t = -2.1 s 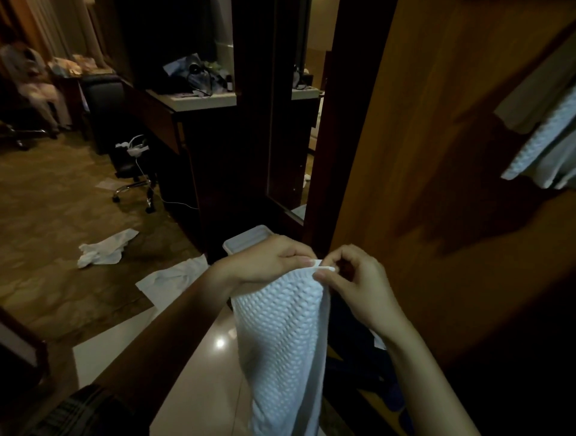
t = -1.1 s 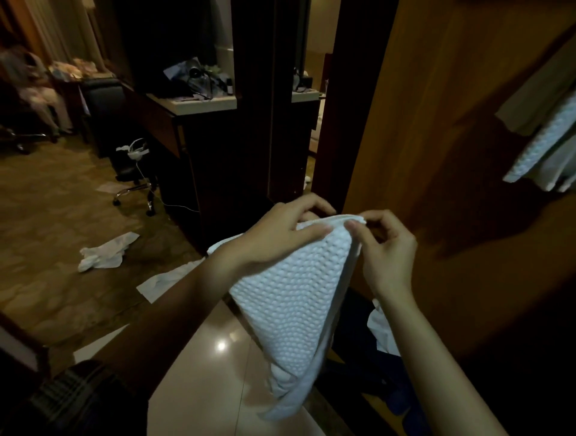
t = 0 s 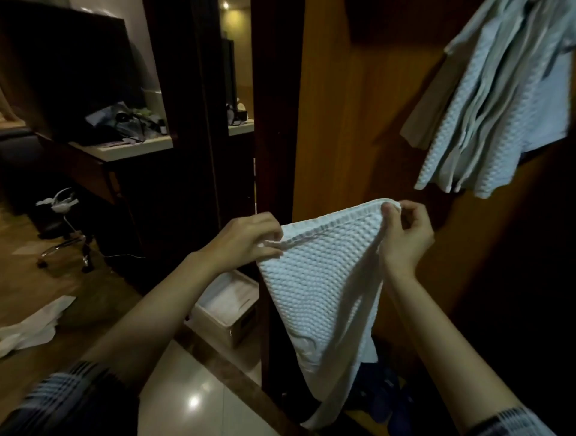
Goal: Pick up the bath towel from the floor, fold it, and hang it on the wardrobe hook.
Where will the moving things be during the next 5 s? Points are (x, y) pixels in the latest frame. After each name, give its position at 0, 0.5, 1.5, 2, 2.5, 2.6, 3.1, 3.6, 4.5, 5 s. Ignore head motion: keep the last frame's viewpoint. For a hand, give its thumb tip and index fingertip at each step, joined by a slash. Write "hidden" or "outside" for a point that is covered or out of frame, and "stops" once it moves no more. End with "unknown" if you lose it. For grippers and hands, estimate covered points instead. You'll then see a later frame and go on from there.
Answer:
white waffle-textured towel: (326, 297) (354, 289) (343, 306) (364, 310) (355, 338) (352, 338) (340, 345) (355, 340) (359, 335) (365, 352)
left hand: (283, 253)/(278, 238) (295, 207)/(281, 206) (305, 220)/(328, 218) (316, 227)/(334, 213) (367, 229)/(347, 199) (361, 232)/(346, 207) (340, 239)/(346, 230) (345, 248)/(346, 226) (372, 243)/(376, 221) (369, 252)/(382, 238)
right hand: (391, 202)/(392, 204) (420, 181)/(423, 187) (423, 228)/(424, 236) (427, 216)/(428, 226) (377, 235)/(383, 248) (370, 238)/(375, 249) (340, 272)/(353, 255) (351, 258)/(362, 247) (367, 254)/(382, 249) (375, 268)/(387, 264)

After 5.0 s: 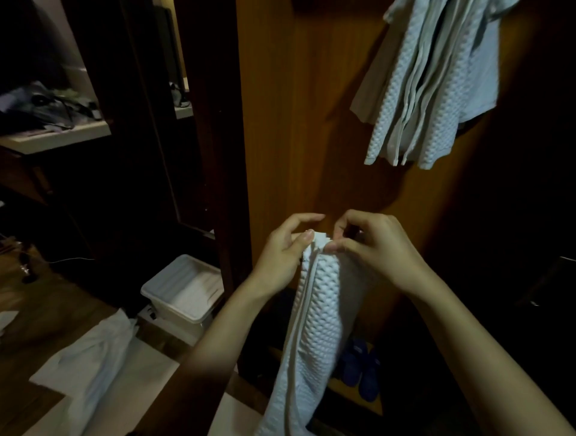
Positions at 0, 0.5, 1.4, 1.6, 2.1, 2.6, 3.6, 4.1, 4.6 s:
white waffle-textured towel: (315, 333) (323, 343) (264, 305) (256, 291) (285, 279) (270, 245) (263, 265) (270, 215) (233, 178)
left hand: (316, 231)/(328, 215) (329, 239)/(331, 213) (260, 228)/(244, 194) (263, 292)/(256, 243) (286, 246)/(287, 235) (216, 158)/(248, 168) (232, 187)/(226, 207) (292, 215)/(279, 207) (299, 172)/(258, 179)
right hand: (321, 247)/(332, 242) (319, 244)/(328, 239) (292, 205)/(300, 190) (265, 164)/(281, 151) (292, 143)/(317, 130) (284, 233)/(283, 217) (281, 295)/(271, 276) (312, 239)/(327, 212) (301, 265)/(320, 232)

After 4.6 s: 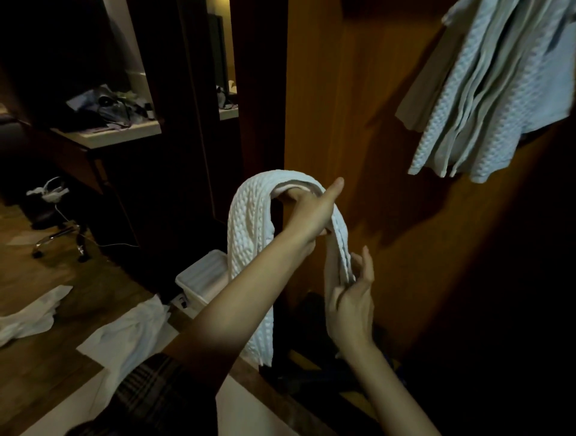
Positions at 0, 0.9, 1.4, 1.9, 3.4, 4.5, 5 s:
white waffle-textured towel: (275, 182) (277, 177) (270, 220) (311, 218) outside outside outside
left hand: (342, 179)/(298, 184) (311, 180)/(269, 184) (263, 205)/(248, 209) (293, 207)/(293, 211) outside outside outside
right hand: (336, 274)/(359, 243) (357, 281)/(359, 270) (372, 285)/(376, 283) (413, 276)/(442, 280) outside outside outside

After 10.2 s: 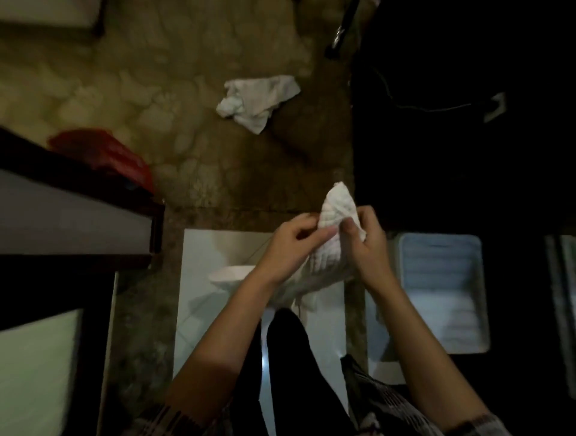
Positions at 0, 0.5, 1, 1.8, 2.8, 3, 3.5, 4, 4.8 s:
white towel with embossed flower and tag: (320, 256) (362, 289) outside outside outside outside outside outside outside
left hand: (333, 229)/(340, 222) (520, 336)/(513, 314) outside unknown
right hand: (343, 216)/(340, 214) (463, 329)/(483, 346) outside unknown

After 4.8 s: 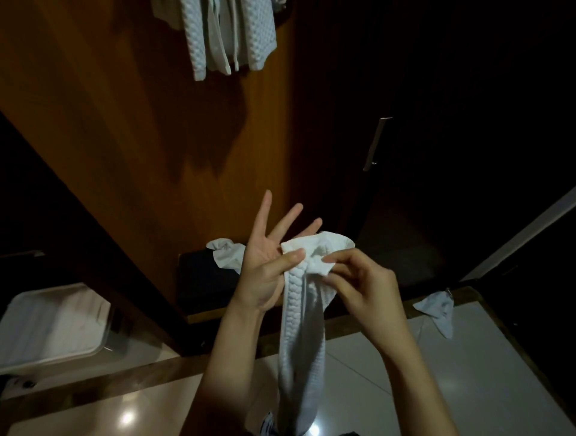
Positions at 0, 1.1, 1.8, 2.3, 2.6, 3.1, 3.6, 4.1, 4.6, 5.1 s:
white towel with embossed flower and tag: (304, 324) (336, 346) (335, 317) (284, 320) (275, 317) (288, 304) (342, 306) (330, 350) (326, 343) (316, 312)
left hand: (306, 251)/(277, 192) (337, 272)/(324, 204) (330, 258)/(315, 188) (287, 254)/(279, 190) (259, 240)/(250, 174) (231, 254)/(232, 226) (298, 326)/(297, 294) (339, 321)/(333, 304) (281, 313)/(271, 300) (278, 277)/(285, 271)
right hand: (321, 275)/(320, 261) (326, 274)/(329, 276) (340, 280)/(355, 278) (311, 306)/(315, 297) (302, 311)/(315, 301) (332, 243)/(329, 239) (349, 248)/(344, 243) (354, 264)/(346, 260) (343, 283)/(335, 279) (371, 264)/(374, 261)

